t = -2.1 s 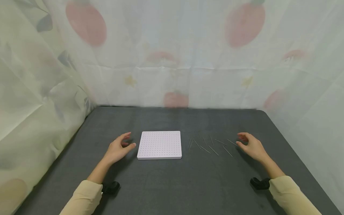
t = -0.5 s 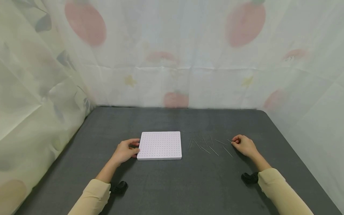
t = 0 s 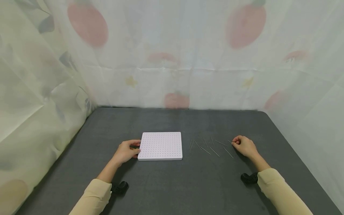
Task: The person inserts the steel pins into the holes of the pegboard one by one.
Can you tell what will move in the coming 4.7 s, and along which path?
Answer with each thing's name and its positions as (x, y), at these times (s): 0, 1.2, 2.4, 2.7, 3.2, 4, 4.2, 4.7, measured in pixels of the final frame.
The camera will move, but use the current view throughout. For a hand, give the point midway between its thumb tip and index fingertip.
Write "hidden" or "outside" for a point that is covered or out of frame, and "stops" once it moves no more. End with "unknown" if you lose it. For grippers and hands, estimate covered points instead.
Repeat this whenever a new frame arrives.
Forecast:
thin steel pin: (231, 142) (231, 142) (210, 131) (202, 132) (188, 131) (171, 135) (169, 135) (164, 134)
right hand: (230, 144) (230, 143) (208, 131) (199, 131) (186, 131) (168, 133) (165, 133) (161, 133)

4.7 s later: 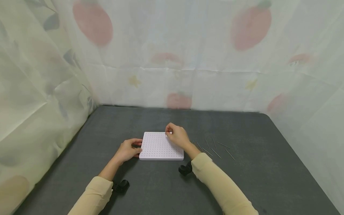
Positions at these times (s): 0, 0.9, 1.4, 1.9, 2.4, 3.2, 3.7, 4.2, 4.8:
right hand: (163, 133) (161, 133) (161, 134) (164, 134) (174, 136) (200, 135) (213, 135) (220, 140) (221, 145)

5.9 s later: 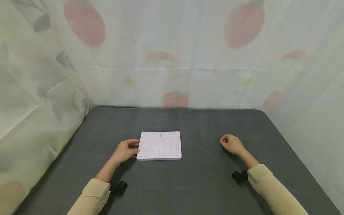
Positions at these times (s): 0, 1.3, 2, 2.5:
thin steel pin: (219, 142) (217, 137) (206, 132) (195, 131)
right hand: (218, 143) (215, 137) (204, 132) (192, 131)

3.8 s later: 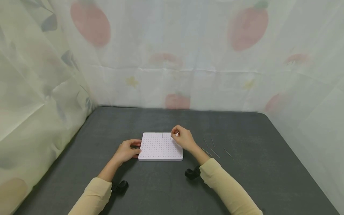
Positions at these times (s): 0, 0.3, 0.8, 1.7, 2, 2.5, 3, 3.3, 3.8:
thin steel pin: (171, 136) (168, 136) (162, 136) (158, 137) stops
right hand: (168, 135) (165, 135) (158, 135) (154, 135) (154, 135) (154, 137) (154, 138) (155, 136) (162, 135)

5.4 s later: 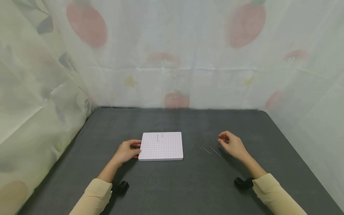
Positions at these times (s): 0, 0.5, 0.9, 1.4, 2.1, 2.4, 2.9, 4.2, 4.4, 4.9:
thin steel pin: hidden (228, 151) (227, 151) (227, 151) (227, 151) (227, 151) (225, 149) (213, 139) (210, 139) (203, 138)
right hand: (216, 140) (224, 146) (225, 151) (225, 152) (225, 152) (225, 152) (224, 149) (211, 138) (208, 138) (200, 137)

